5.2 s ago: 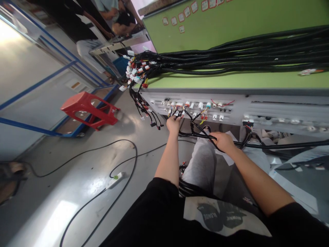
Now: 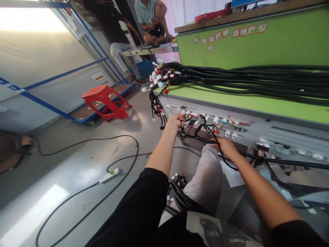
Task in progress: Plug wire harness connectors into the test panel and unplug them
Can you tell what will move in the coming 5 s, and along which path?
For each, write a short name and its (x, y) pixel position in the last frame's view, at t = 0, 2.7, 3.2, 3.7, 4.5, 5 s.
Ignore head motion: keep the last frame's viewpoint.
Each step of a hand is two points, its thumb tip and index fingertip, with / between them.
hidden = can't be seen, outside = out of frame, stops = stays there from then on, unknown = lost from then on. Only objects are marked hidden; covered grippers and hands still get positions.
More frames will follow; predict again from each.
black wire harness with white connectors: (247, 155) hidden outside (314, 233) (268, 225) (272, 224)

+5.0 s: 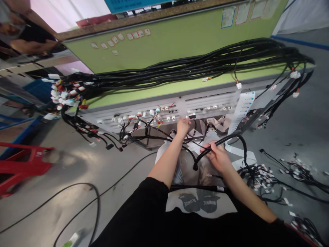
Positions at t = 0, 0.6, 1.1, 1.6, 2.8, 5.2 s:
black wire harness with white connectors: (200, 156) (199, 153) (201, 152) (201, 139) (235, 172) (239, 155)
right hand: (212, 144)/(211, 144) (207, 143)/(207, 144) (209, 142)/(209, 143) (189, 146)/(190, 147) (237, 141)/(234, 134) (233, 131)/(230, 131)

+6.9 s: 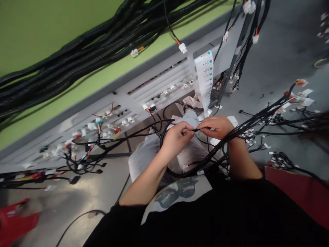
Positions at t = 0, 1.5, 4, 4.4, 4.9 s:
black wire harness with white connectors: (206, 160) (180, 170) (181, 145) stops
left hand: (194, 133)/(193, 131) (194, 131)/(196, 125) (181, 107)/(182, 104) (180, 106)/(179, 104) (181, 78)/(182, 79)
right hand: (202, 129)/(196, 131) (190, 126)/(184, 109) (181, 81)/(184, 84) (182, 86)/(184, 85) (188, 83)/(190, 81)

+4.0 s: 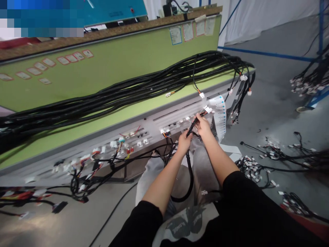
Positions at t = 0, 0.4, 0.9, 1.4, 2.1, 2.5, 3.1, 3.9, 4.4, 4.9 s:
left hand: (192, 134)/(194, 131) (192, 133)/(192, 131) (198, 112)/(198, 114) (199, 116)/(199, 120) (185, 133)/(182, 132) (196, 138)/(195, 137) (194, 142)/(196, 140) (187, 141)/(188, 139) (185, 140)/(186, 137) (189, 139)/(190, 136)
right hand: (196, 114)/(197, 116) (197, 118)/(198, 118) (203, 117)/(204, 115) (198, 112)/(200, 108) (201, 112)/(203, 108) (208, 111)/(209, 111) (206, 119)/(208, 119) (199, 121)/(202, 122) (197, 119)/(199, 121) (210, 117)/(207, 119)

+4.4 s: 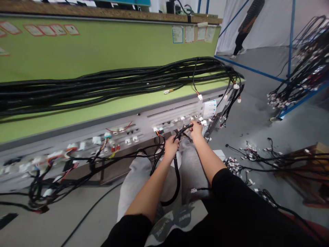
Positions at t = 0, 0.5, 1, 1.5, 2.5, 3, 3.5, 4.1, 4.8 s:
black wire harness with white connectors: (178, 175) (179, 174) (179, 173) (179, 173) (179, 172) (180, 172) (180, 173) (181, 172) (180, 167)
left hand: (178, 139)/(179, 137) (182, 139)/(182, 136) (181, 139)/(182, 136) (182, 139)/(183, 136) (183, 139)/(184, 137) (183, 138)/(184, 136) (183, 138)/(184, 136) (190, 126)/(190, 121) (177, 122)/(177, 127)
right hand: (191, 120)/(193, 122) (203, 119)/(200, 121) (201, 118)/(200, 121) (201, 118)/(201, 122) (197, 118)/(199, 119) (195, 116)/(199, 117) (206, 120)/(206, 121) (197, 117)/(200, 113) (195, 115)/(196, 112)

